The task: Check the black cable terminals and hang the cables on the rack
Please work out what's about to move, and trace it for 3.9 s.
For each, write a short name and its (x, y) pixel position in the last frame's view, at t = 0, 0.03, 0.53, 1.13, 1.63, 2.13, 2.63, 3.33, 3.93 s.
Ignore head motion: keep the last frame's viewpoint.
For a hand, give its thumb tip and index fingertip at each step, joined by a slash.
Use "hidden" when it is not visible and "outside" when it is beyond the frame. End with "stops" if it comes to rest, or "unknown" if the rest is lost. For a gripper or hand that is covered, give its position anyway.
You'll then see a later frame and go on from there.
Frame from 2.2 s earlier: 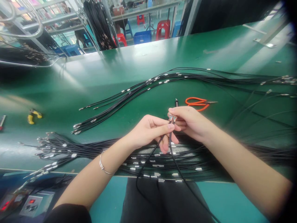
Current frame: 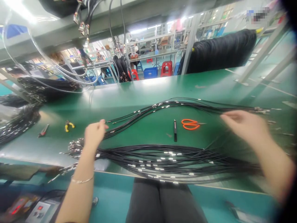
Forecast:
black cable with metal terminals: hidden hidden hidden (180, 97) (179, 73) (169, 150) (149, 144) (149, 150) (155, 146)
left hand: (104, 122)/(108, 129) (113, 119)/(117, 126) (149, 115)/(149, 118) (140, 111)/(145, 117) (139, 106)/(145, 111) (154, 138)/(160, 141) (156, 119)/(159, 124) (161, 126)/(161, 126) (165, 126)/(166, 127)
right hand: (223, 117)/(226, 118) (216, 115)/(218, 114) (192, 108)/(192, 104) (202, 94)/(201, 96) (236, 47)/(238, 46) unknown

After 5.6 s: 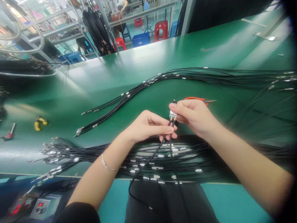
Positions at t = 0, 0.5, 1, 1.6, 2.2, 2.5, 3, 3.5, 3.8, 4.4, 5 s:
black cable with metal terminals: (157, 152) (157, 152) (157, 152) (157, 151) (143, 151) (142, 152) (158, 152) (160, 153) stops
slim black utility knife: (175, 102) (175, 102) (175, 102) (175, 102) (175, 102) (180, 112) (210, 67) (210, 103) (201, 108) (194, 117) (201, 104)
left hand: (176, 132)/(177, 131) (176, 132)/(178, 130) (175, 133)/(178, 131) (176, 133)/(178, 132) (165, 116)/(163, 117) (161, 113)/(157, 112) (171, 119)/(172, 112) (172, 118)/(171, 102) stops
right hand: (169, 105)/(187, 118) (167, 108)/(182, 119) (166, 110)/(180, 121) (167, 109)/(181, 121) (165, 110)/(170, 113) (177, 112)/(174, 104) (197, 84)/(193, 84) (194, 90)/(184, 90) (179, 101)/(175, 99) (176, 108)/(170, 102) (184, 98)/(180, 97)

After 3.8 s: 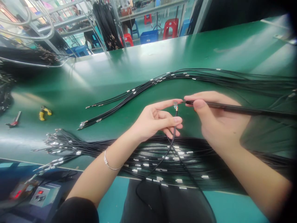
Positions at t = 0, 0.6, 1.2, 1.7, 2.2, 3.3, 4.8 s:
slim black utility knife: (239, 110) (233, 119) (237, 105) (238, 114) (231, 132) (238, 118) (215, 102)
right hand: (194, 101)/(190, 98) (189, 108)/(184, 101) (200, 98)/(196, 97) (192, 106)/(189, 99) (185, 112)/(181, 104) (193, 108)/(191, 99) (187, 101)/(183, 97)

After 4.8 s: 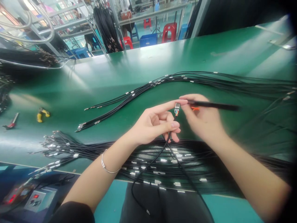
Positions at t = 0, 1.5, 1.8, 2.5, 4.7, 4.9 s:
black cable with metal terminals: (160, 153) (153, 138) (157, 148) hidden hidden hidden
black cable with metal terminals: hidden hidden hidden hidden (139, 154) (142, 144)
slim black utility knife: (211, 105) (170, 117) stops
left hand: (182, 126)/(185, 102) (12, 137)/(18, 136) (41, 132)/(38, 134) (112, 156)/(111, 139) (146, 134)/(153, 129) (146, 104)/(150, 109)

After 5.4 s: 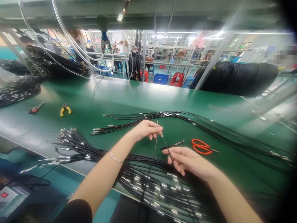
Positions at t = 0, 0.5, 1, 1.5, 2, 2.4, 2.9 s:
black cable with metal terminals: (152, 162) (160, 164) (161, 166) (163, 170) (164, 175) (163, 174) (162, 172)
left hand: (163, 130)/(162, 132) (174, 137)/(169, 139) (176, 140)/(170, 142) (183, 154)/(177, 156) (185, 161)/(180, 161) (184, 158)/(178, 158) (176, 149)/(174, 152)
right hand: (170, 153)/(164, 154) (169, 150)/(170, 155) (168, 152)/(169, 157) (183, 137)/(179, 142) (178, 139)/(188, 152) (177, 143)/(179, 149) (175, 145)/(175, 140)

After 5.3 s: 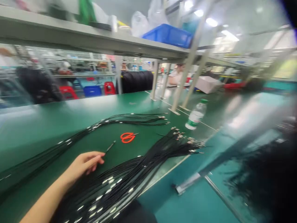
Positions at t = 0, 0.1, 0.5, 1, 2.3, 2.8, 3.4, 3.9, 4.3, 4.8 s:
black cable with metal terminals: hidden hidden hidden hidden (82, 214) (83, 187) (84, 186) (86, 188) (91, 192) (93, 192)
left hand: (102, 157)/(104, 156) (99, 153)/(102, 153) (93, 150)/(97, 151) (81, 144)/(88, 146) (74, 203)/(91, 194) (84, 156)/(88, 152) (92, 156)/(97, 146) (95, 157)/(99, 149) (104, 165)/(109, 155) (105, 165)/(110, 155)

